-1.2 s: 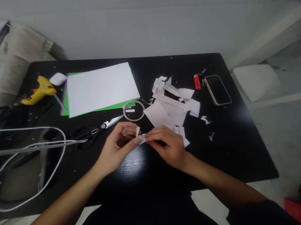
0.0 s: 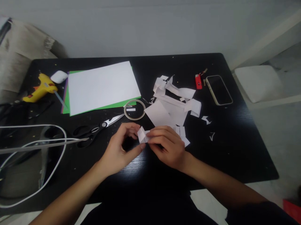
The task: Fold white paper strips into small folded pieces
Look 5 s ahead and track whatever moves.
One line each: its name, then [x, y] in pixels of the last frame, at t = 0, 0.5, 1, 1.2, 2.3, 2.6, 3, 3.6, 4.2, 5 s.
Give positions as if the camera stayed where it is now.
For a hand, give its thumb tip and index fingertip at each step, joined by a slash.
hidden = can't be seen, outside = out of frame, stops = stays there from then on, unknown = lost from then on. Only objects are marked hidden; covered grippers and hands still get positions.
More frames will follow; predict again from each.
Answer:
folded white paper strip: [143, 136] [147, 138] [149, 143] [148, 144] [150, 152] [149, 152] [146, 148] [146, 145] [140, 148] [141, 149]
left hand: [144, 143]/[141, 128] [142, 141]/[138, 126] [145, 145]/[139, 137] [145, 148]/[141, 134] [141, 137]/[142, 136] [139, 137]/[142, 136] [142, 139]/[143, 137] [139, 137]/[140, 135] [145, 143]/[141, 132] [137, 137]/[139, 134]
right hand: [151, 140]/[147, 145] [150, 138]/[149, 137] [146, 143]/[146, 138] [146, 144]/[146, 138] [150, 138]/[147, 134] [147, 136]/[145, 134] [144, 141]/[144, 136] [148, 136]/[148, 126] [148, 139]/[146, 129] [147, 141]/[147, 133]

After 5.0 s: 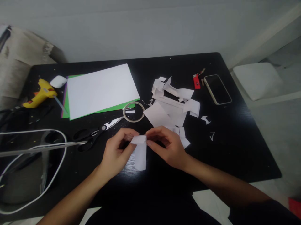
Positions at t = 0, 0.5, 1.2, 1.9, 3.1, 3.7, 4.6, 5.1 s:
folded white paper strip: [141, 151] [143, 152] [145, 148] [144, 149] [145, 148] [144, 143] [147, 126] [144, 128]
left hand: [137, 139]/[138, 136] [137, 139]/[138, 137] [140, 141]/[139, 137] [140, 141]/[143, 140] [137, 135]/[136, 136] [137, 141]/[139, 140] [139, 149]/[148, 147] [140, 134]/[136, 120]
right hand: [146, 143]/[146, 135] [145, 143]/[145, 135] [145, 141]/[143, 137] [147, 140]/[144, 139] [146, 141]/[150, 141] [143, 147]/[145, 135] [148, 137]/[153, 136] [148, 133]/[151, 117]

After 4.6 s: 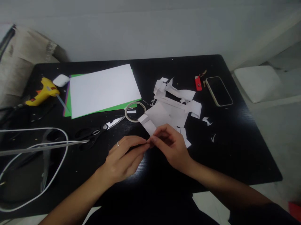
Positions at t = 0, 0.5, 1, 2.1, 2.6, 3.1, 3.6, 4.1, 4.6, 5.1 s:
folded white paper strip: [149, 126] [146, 128] [143, 131] [144, 127] [144, 127] [144, 126] [144, 126] stops
left hand: [141, 149]/[150, 147] [142, 134]/[138, 120] [140, 137]/[142, 134] [141, 143]/[137, 141] [140, 140]/[134, 142] [137, 141]/[136, 140] [136, 143]/[137, 141] [138, 143]/[141, 136] [140, 144]/[146, 142] [138, 142]/[143, 144]
right hand: [150, 137]/[155, 136] [149, 133]/[153, 118] [147, 140]/[150, 131] [149, 141]/[153, 139] [148, 140]/[155, 137] [149, 140]/[153, 138] [148, 140]/[153, 139] [150, 140]/[151, 137] [150, 141]/[148, 141] [152, 146]/[148, 146]

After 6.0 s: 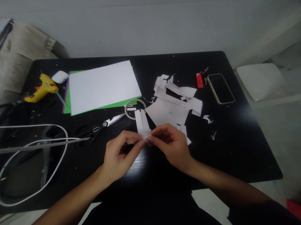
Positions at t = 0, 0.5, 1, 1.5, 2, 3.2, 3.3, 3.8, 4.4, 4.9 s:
left hand: [142, 142]/[142, 141] [140, 139]/[137, 137] [143, 138]/[137, 134] [143, 141]/[140, 133] [142, 138]/[136, 134] [140, 141]/[146, 140] [140, 141]/[146, 141] [139, 140]/[141, 140] [140, 141]/[144, 140] [138, 140]/[145, 141]
right hand: [146, 139]/[152, 134] [147, 139]/[150, 134] [146, 139]/[149, 134] [147, 137]/[151, 133] [148, 142]/[148, 133] [150, 140]/[148, 142] [150, 141]/[148, 142] [147, 142]/[149, 136] stops

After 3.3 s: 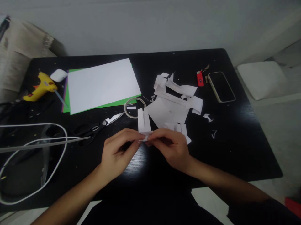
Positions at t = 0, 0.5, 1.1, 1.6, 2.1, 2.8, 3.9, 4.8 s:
folded white paper strip: [144, 124] [144, 124] [143, 124] [143, 125] [144, 123] [144, 122] [145, 126] [144, 142]
left hand: [139, 140]/[146, 140] [139, 139]/[141, 138] [140, 139]/[144, 139] [138, 139]/[144, 140] [140, 138]/[141, 136] [143, 138]/[136, 135] [136, 135]/[136, 134] [139, 140]/[144, 143]
right hand: [150, 140]/[147, 141] [147, 141]/[149, 135] [150, 137]/[147, 138] [151, 136]/[148, 137] [146, 137]/[151, 135] [146, 137]/[155, 129] [146, 140]/[152, 132] [147, 146]/[148, 145]

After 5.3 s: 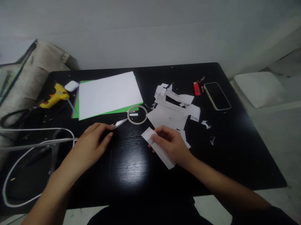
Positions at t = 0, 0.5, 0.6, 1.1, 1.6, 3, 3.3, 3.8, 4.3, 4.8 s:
folded white paper strip: [159, 149] [159, 147] [160, 146] [165, 146] [165, 140] [167, 130] stops
black-handled scissors: [108, 129] [105, 131] [106, 132] [121, 137] [134, 131] [142, 136] stops
left hand: [113, 132]/[113, 129] [97, 140]/[95, 136] [98, 142]/[95, 137] [122, 158]/[118, 147] [136, 145]/[132, 141] [131, 148]/[131, 146] [131, 149]/[132, 146] [133, 149]/[132, 148] [132, 151]/[130, 150] [132, 150]/[130, 151]
right hand: [150, 135]/[152, 138] [151, 134]/[152, 133] [153, 132]/[153, 133] [159, 131]/[168, 136] [159, 132]/[162, 131] [157, 130]/[168, 123] stops

